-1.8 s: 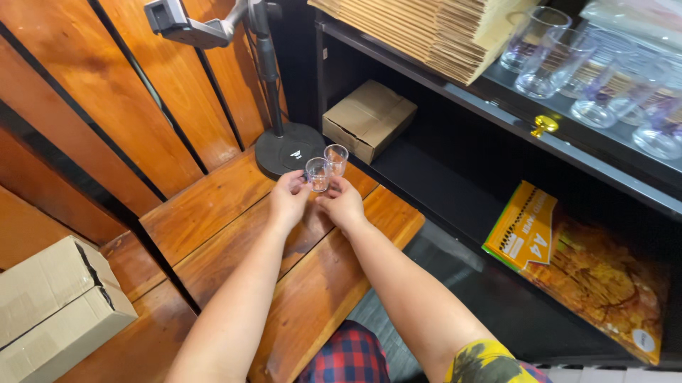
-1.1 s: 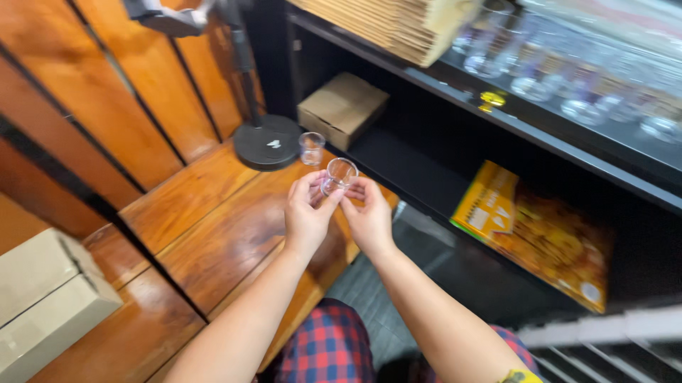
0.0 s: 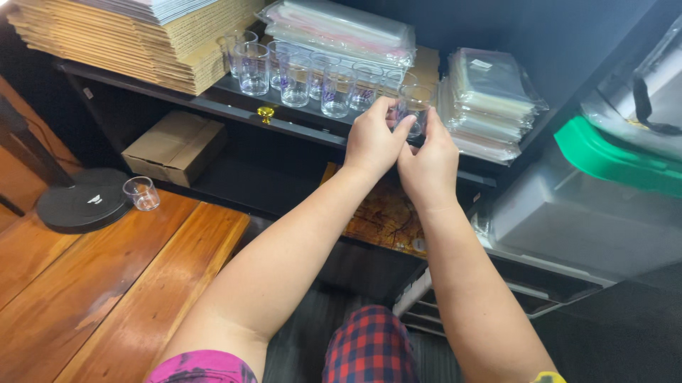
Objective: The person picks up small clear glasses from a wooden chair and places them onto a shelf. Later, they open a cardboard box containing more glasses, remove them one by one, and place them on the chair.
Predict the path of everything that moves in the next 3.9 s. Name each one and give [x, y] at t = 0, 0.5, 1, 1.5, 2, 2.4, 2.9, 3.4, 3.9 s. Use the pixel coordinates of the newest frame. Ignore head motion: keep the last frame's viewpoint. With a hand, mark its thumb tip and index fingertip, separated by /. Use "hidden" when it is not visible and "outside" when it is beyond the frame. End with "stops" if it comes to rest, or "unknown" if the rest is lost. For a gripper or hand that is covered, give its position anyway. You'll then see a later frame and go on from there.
small clear glass with purple print: [412, 110] [422, 107] stops
left hand: [413, 119]/[398, 105] [401, 134]/[416, 121] [401, 134]/[416, 113] [401, 156]/[404, 130] [301, 242]/[298, 221] [239, 282]/[232, 267] [189, 267]/[183, 261] [122, 214]/[115, 205] [139, 207]/[122, 192]
right hand: [403, 132]/[432, 109] [404, 158]/[421, 126] [403, 150]/[417, 123] [393, 163]/[413, 135] [291, 246]/[293, 214] [233, 290]/[229, 262] [177, 277]/[172, 257] [156, 221]/[166, 199] [138, 213]/[146, 191]

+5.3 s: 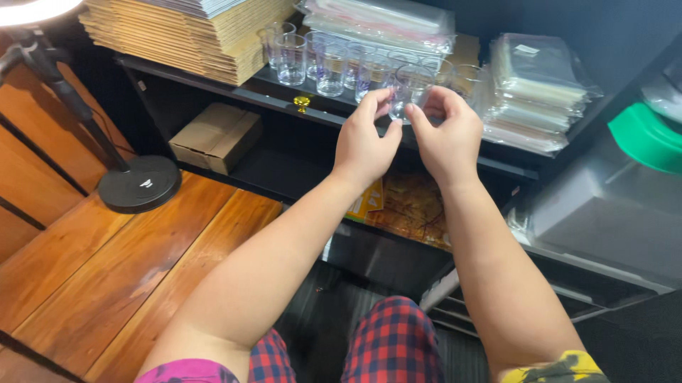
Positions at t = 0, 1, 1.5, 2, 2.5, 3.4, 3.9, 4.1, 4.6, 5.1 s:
left hand: [399, 122]/[391, 91] [392, 139]/[394, 108] [313, 247]/[313, 229] [281, 313]/[276, 299] [284, 318]/[272, 313] [253, 356]/[245, 346] outside outside outside outside
right hand: [409, 105]/[427, 91] [412, 107]/[434, 88] [375, 246]/[372, 241] [353, 299]/[353, 290] [352, 300]/[354, 295] [314, 321]/[315, 313] [302, 328]/[304, 316] [294, 340]/[297, 322] [252, 370]/[251, 351] [209, 368]/[206, 358]

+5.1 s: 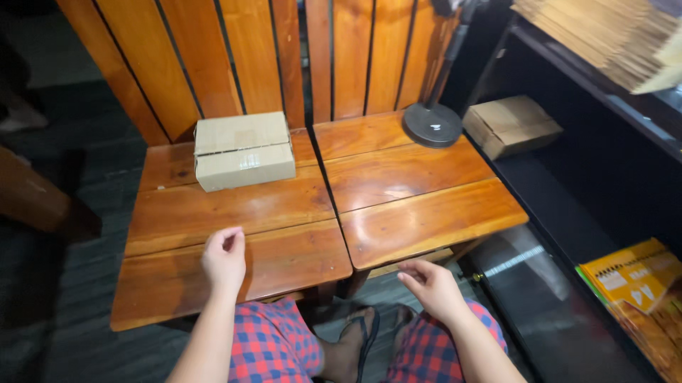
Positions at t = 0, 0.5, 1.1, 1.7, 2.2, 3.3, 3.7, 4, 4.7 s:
cardboard box of glasses with dividers: [244, 150] [244, 150] [245, 146] [296, 196] [320, 211] stops
left hand: [237, 234]/[238, 230] [207, 194]/[197, 191] [217, 161]/[200, 164] [282, 218]/[246, 217] [301, 245]/[270, 233] [286, 202]/[276, 188] [271, 150]/[280, 165] [272, 163]/[271, 169] [277, 268]/[269, 250]
right hand: [400, 277]/[399, 269] [319, 194]/[323, 187] [268, 173]/[291, 155] [322, 230]/[349, 214] [356, 244]/[373, 233] [372, 238]/[379, 223] stops

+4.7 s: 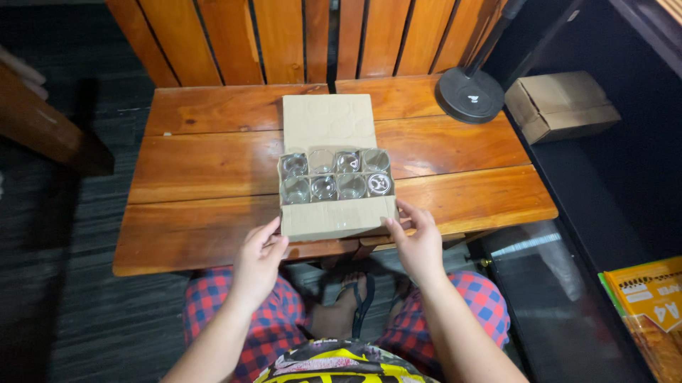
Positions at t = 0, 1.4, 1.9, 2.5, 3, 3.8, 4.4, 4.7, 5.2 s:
small clear glass with purple print: hidden [384, 211] [384, 211] [384, 211] [385, 213] [383, 212] [383, 210] [385, 202] [422, 181]
left hand: [285, 241]/[277, 220] [260, 255]/[279, 243] [300, 317]/[299, 286] [305, 258]/[291, 260] [375, 222]/[370, 206] [375, 225]/[369, 204] [382, 227]/[372, 203] [389, 214]/[379, 189] [425, 195]/[415, 165]
right hand: [389, 221]/[400, 201] [404, 233]/[389, 218] [387, 288]/[394, 273] [403, 244]/[411, 239] [395, 223]/[395, 201] [394, 224]/[389, 200] [391, 230]/[390, 203] [395, 217]/[395, 183] [417, 206]/[436, 164]

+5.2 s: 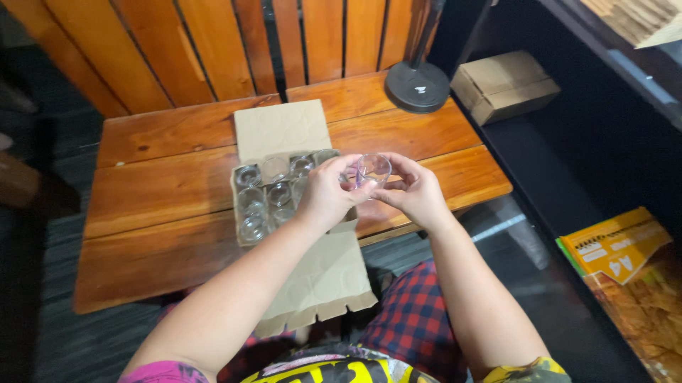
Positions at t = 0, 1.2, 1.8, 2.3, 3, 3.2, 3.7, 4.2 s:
small clear glass with purple print: [368, 172] [455, 108] [457, 106] [452, 109] stops
left hand: [372, 185]/[360, 158] [454, 117]/[444, 106] [454, 117]/[445, 101] [428, 153]/[423, 132] [311, 231]/[308, 206] [303, 231]/[300, 214] [300, 232]/[298, 218] [302, 217]/[300, 204]
right hand: [367, 197]/[379, 155] [451, 117]/[469, 98] [450, 114]/[476, 97] [424, 143]/[430, 132] [311, 224]/[311, 202] [312, 237]/[315, 202] [308, 235]/[317, 208] [313, 217]/[332, 186]

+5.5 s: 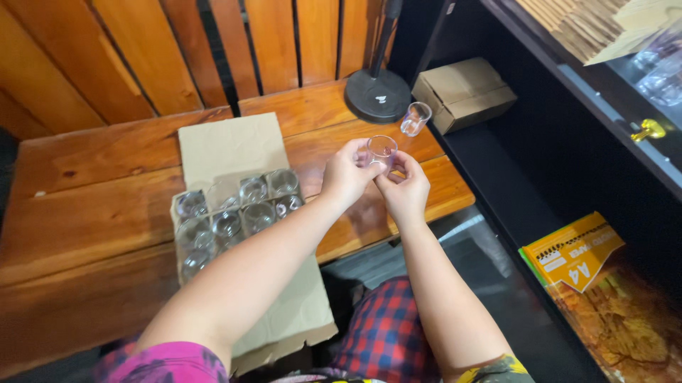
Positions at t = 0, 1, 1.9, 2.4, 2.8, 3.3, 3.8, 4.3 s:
small clear glass with purple print: [378, 153] [393, 125] stops
left hand: [383, 166]/[370, 141] [396, 138]/[380, 121] [397, 134]/[383, 130] [381, 156]/[373, 146] [282, 193]/[277, 179] [220, 273]/[220, 248] [224, 269]/[220, 248] [228, 267]/[222, 238]
right hand: [376, 170]/[393, 150] [393, 137]/[404, 129] [394, 138]/[401, 135] [385, 152]/[391, 145] [318, 201]/[321, 188] [258, 260]/[245, 241] [254, 265]/[245, 236] [246, 268]/[244, 234]

